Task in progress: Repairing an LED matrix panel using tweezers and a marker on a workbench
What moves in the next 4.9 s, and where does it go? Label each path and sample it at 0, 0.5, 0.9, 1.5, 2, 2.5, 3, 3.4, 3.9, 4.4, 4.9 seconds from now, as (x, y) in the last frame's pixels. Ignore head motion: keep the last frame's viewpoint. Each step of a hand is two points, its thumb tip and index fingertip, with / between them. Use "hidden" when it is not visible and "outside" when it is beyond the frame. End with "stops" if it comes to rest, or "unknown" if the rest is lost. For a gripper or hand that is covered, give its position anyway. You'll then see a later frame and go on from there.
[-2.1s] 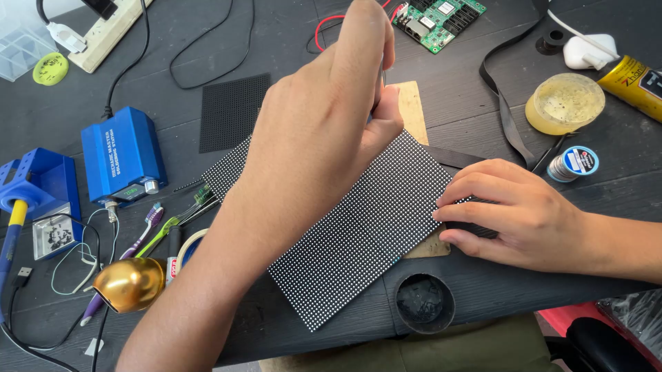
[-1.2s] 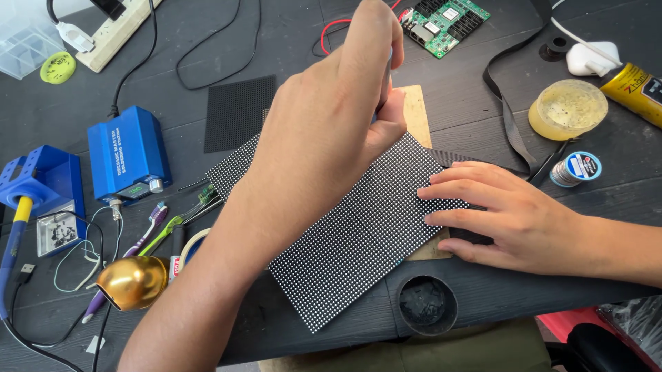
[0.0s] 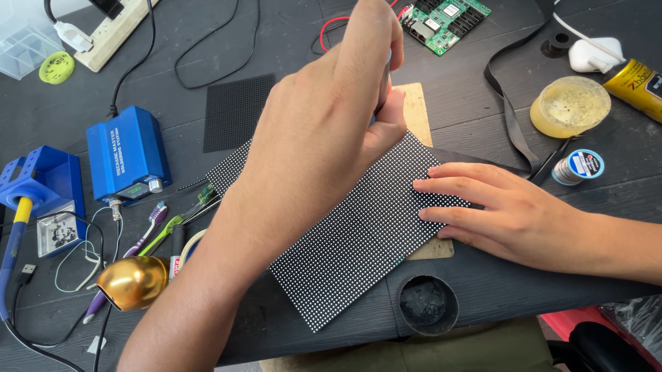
silver electric screwdriver: (383, 85) (371, 78) (422, 121) (371, 83) (372, 84) (372, 83) (378, 90) stops
left hand: (381, 103)/(385, 68) (381, 95)/(380, 54) (436, 142)/(430, 99) (375, 105)/(376, 62) (378, 97)/(375, 61) (372, 97)/(376, 58) (377, 111)/(379, 69) (376, 110)/(378, 72) (367, 108)/(377, 67) (373, 109)/(377, 66) (375, 108)/(376, 65)
right hand: (441, 234)/(424, 213) (442, 236)/(424, 213) (443, 250)/(423, 199) (439, 244)/(417, 198) (437, 242)/(416, 199) (439, 241)/(415, 199) (438, 243)/(414, 201) (439, 244)/(415, 202) (438, 244)/(414, 199) outside/(432, 315) (526, 332)/(439, 255)

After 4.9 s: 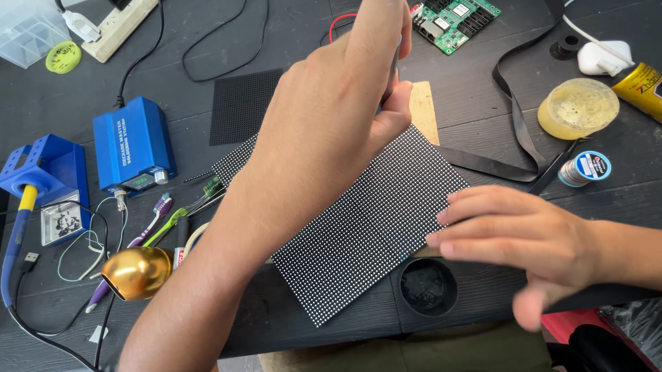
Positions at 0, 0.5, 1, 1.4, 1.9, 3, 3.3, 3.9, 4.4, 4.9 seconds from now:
silver electric screwdriver: (390, 81) (379, 72) (434, 116) (387, 82) (400, 97) (268, 33) (260, 50) (267, 102) stops
black mesh LED cover: (411, 194) (411, 194) (411, 194) (411, 194) (411, 194) (406, 195) (403, 200) (449, 136) (446, 105) (444, 107)
left hand: (390, 100)/(394, 56) (398, 90)/(394, 45) (446, 135)/(446, 91) (425, 94)/(413, 46) (444, 105)/(427, 58) (293, 31)/(265, 21) (275, 47)/(253, 39) (255, 116)/(251, 98) (278, 113)/(254, 99) (280, 113)/(260, 107)
right hand: (533, 326)/(447, 249) (454, 255)/(427, 204) (452, 255)/(432, 193) (462, 264)/(431, 210) (461, 254)/(430, 191) (447, 233)/(427, 200) (452, 229)/(434, 196) (518, 148)/(490, 131) (501, 123)/(474, 110) (499, 118)/(484, 102)

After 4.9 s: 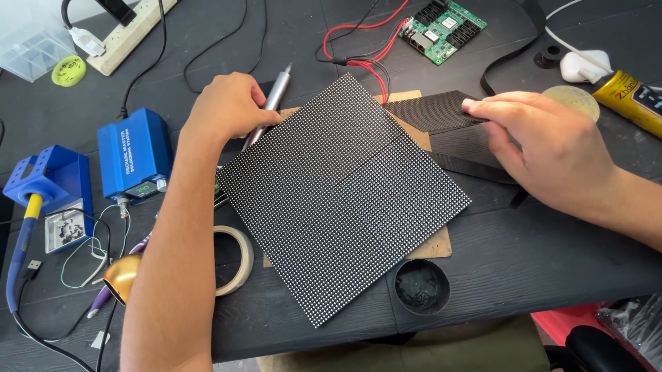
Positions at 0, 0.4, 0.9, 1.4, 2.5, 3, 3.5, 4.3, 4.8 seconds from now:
silver electric screwdriver: (269, 106) (289, 95) stops
black mesh LED cover: (434, 113) (440, 114) (436, 143) (221, 35) hidden hidden hidden hidden hidden
black cylindrical cup: (422, 287) (422, 287) (422, 287) (422, 287) (484, 109) (482, 93) (460, 88) (456, 79) (455, 74)
left hand: (280, 120)/(261, 116) (298, 107)/(282, 105) (401, 188)/(425, 108) (193, 41)/(193, 45) (363, 153)/(341, 106) (362, 152)/(342, 112) (357, 156)/(337, 116) unknown
right hand: (487, 122)/(471, 107) (497, 116)/(494, 110) (509, 143)/(515, 133) (478, 308)/(443, 221) (485, 128)/(484, 80) (451, 114)/(454, 66) (441, 103)/(434, 69) (442, 94)/(435, 65) (444, 95)/(439, 66)

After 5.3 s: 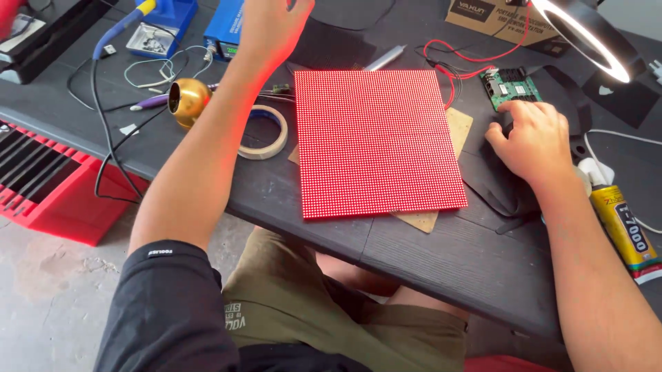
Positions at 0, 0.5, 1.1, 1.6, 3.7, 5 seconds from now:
black cylindrical cup: (506, 123) (505, 121) (507, 122) (504, 122) (508, 127) (484, 139)
left hand: outside/(294, 6) (308, 6)/(330, 36) (321, 23)/(330, 51) (330, 22)/(331, 56) (393, 108)/(384, 90) unknown
right hand: (493, 130)/(500, 113) (494, 129)/(498, 115) (492, 127)/(495, 117) (493, 127)/(498, 113) (491, 125)/(497, 113) (460, 129)/(470, 129)

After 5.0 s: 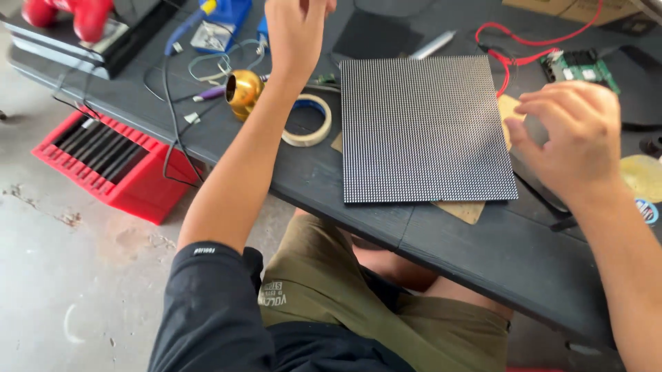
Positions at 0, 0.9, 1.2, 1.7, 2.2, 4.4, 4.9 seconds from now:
black cylindrical cup: (538, 128) (579, 133) stops
metal tweezers: (322, 88) (404, 39) (448, 13) (483, 121) (455, 133) (436, 127) (434, 131)
right hand: (510, 114)/(521, 115) (476, 156)/(479, 149) (469, 158)/(474, 143) (497, 133)/(496, 129) (478, 149)/(485, 150) (588, 179)/(611, 113) (450, 208)/(468, 152)

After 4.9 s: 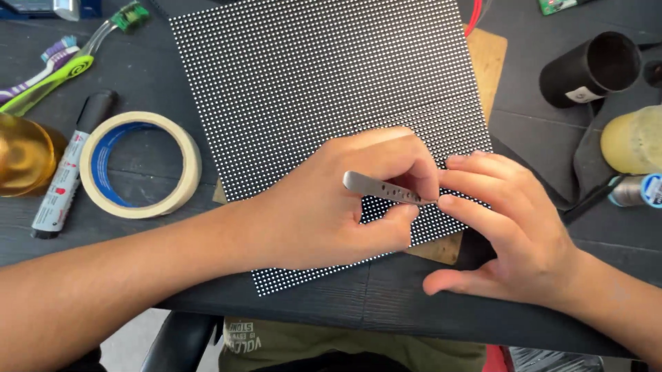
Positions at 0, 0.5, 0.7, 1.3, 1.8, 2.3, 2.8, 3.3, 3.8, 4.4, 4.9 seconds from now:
metal tweezers: (386, 190) (396, 197) (390, 207) (398, 227) (381, 251) (376, 268) (375, 278) (376, 291) (378, 294) stops
left hand: (405, 210)/(428, 203) (415, 213)/(437, 199) (412, 216)/(435, 215) (401, 236)/(424, 231) (397, 247)/(416, 242) (401, 247)/(410, 245) (407, 251)/(413, 249) (417, 252)/(416, 257) stops
right hand: (428, 289)/(446, 198) (427, 246)/(431, 195) (425, 244)/(433, 196) (432, 237)/(432, 196) (433, 237)/(431, 195) (435, 240)/(433, 195) stops

